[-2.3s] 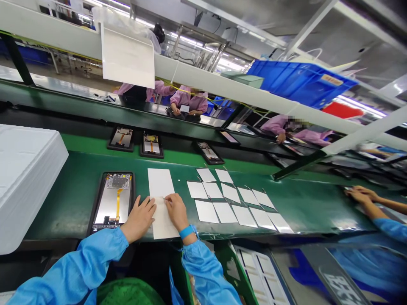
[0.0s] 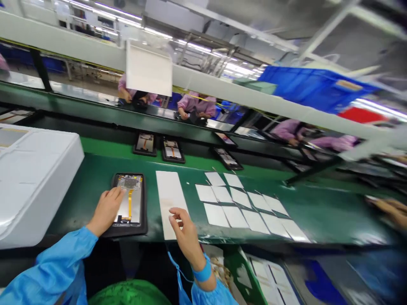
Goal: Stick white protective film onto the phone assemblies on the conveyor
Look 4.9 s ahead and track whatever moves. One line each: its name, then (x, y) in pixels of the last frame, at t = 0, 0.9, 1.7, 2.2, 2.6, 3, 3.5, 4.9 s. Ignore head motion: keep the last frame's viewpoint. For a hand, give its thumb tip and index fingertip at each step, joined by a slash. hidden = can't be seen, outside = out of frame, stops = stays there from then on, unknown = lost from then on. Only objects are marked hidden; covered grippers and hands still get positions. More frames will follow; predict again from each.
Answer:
flat white battery with wire lead: (215, 179) (213, 176) (167, 213) (85, 231) (110, 207) (124, 202) stops
left hand: (117, 200)/(126, 192) (118, 204)/(124, 198) (159, 217)/(155, 201) (76, 228)/(72, 215) (106, 203)/(102, 194) (121, 199)/(116, 190) (125, 199)/(119, 189) (123, 198)/(119, 189)
right hand: (172, 216)/(169, 212) (212, 181)/(215, 179) (174, 215)/(173, 202) (127, 202)/(128, 191) (133, 188)/(135, 183) (153, 189)/(150, 189) (148, 194)/(145, 194) (141, 201)/(136, 198)

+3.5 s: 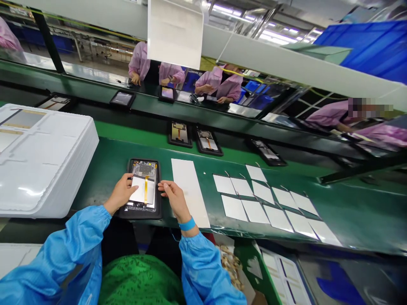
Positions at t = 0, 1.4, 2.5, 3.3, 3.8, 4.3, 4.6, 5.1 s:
black phone assembly with orange ribbon cable: (142, 188) (142, 188) (142, 189) (160, 131) (168, 130) stops
black phone assembly with orange ribbon cable: (180, 133) (180, 133) (180, 133) (180, 133) (180, 133) (231, 135) (202, 143) (157, 189)
flat white battery with wire lead: (142, 190) (141, 188) (141, 193) (161, 131) (168, 131) stops
left hand: (140, 187)/(135, 176) (139, 185)/(135, 176) (134, 185)/(123, 173) (152, 130)/(144, 125) (196, 136)/(190, 136) (210, 131)/(205, 131) (182, 144)/(176, 141) (150, 191)/(150, 181)
right hand: (165, 184)/(161, 183) (157, 189)/(152, 186) (158, 194)/(155, 188) (226, 208)/(221, 201) unknown

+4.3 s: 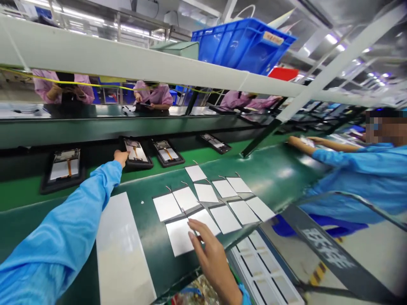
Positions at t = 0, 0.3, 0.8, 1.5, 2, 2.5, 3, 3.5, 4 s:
black phone assembly with orange ribbon cable: (135, 153) (93, 177) (49, 274) (38, 285) stops
small translucent tape piece: hidden hidden (111, 244) (106, 249) (86, 260) (39, 264) (29, 267) (33, 261) hidden
left hand: (131, 147)/(128, 148) (78, 187)/(76, 181) outside/(26, 279) (90, 289)/(96, 266) outside outside outside/(22, 282) (20, 292)/(32, 274) (10, 299)/(33, 274)
right hand: (191, 235)/(186, 226) (153, 269)/(145, 259) (119, 243)/(116, 237) (116, 251)/(110, 248) (84, 258)/(90, 255) (43, 255)/(42, 261) (48, 248)/(47, 252) (47, 249)/(45, 252) (31, 291)/(28, 281)

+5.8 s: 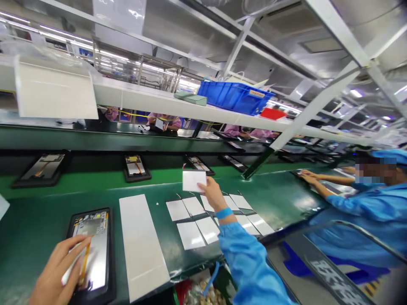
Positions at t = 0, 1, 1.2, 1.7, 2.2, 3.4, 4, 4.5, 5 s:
flat white battery with wire lead: (194, 180) outside outside (41, 276) (57, 266) (83, 253) stops
left hand: (83, 261)/(90, 242) outside (1, 304)/(12, 282) (28, 269)/(31, 257) (47, 258)/(48, 247) (77, 246)/(73, 239) (76, 248)/(73, 240) (74, 249)/(72, 247) (72, 250)/(63, 235)
right hand: (197, 184)/(200, 180) (79, 267)/(79, 260) (84, 256)/(82, 257) (87, 242)/(83, 229) (88, 224)/(89, 223) (104, 243)/(101, 241) (99, 251)/(93, 249) (94, 260)/(89, 251) (95, 260)/(90, 252)

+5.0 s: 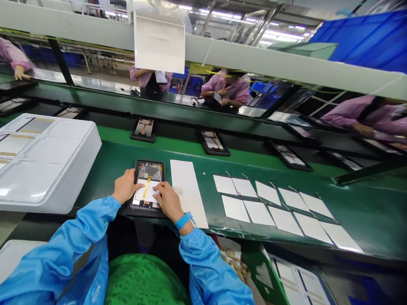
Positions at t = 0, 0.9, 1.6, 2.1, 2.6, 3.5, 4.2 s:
black phone assembly with orange ribbon cable: (148, 187) (180, 142) (199, 137) stops
black phone assembly with orange ribbon cable: (144, 129) (144, 129) (144, 129) (175, 135) (153, 186) (147, 183) (147, 183)
flat white battery with wire lead: (147, 191) (183, 141) (199, 138) stops
small translucent tape piece: hidden hidden hidden hidden (181, 191) (178, 193) (146, 172)
left hand: (141, 185)/(135, 174) (171, 140)/(166, 137) unknown
right hand: (156, 196)/(153, 190) (181, 197)/(181, 188) unknown

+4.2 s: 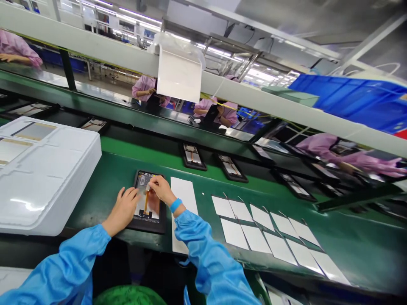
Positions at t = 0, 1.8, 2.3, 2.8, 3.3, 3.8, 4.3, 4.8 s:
flat white battery with wire lead: (6, 151) (6, 151) outside outside (146, 230) (159, 247) (166, 236) (179, 259)
tan adhesive backing strips: hidden hidden hidden outside (161, 228) (181, 233) (164, 255) (190, 246)
left hand: (135, 202)/(142, 197) (145, 194)/(147, 188) outside outside (143, 215)/(142, 214) (165, 235)/(167, 223) (164, 221)/(168, 214) (179, 230)/(194, 240)
right hand: (151, 184)/(150, 187) (179, 241)/(174, 234) unknown

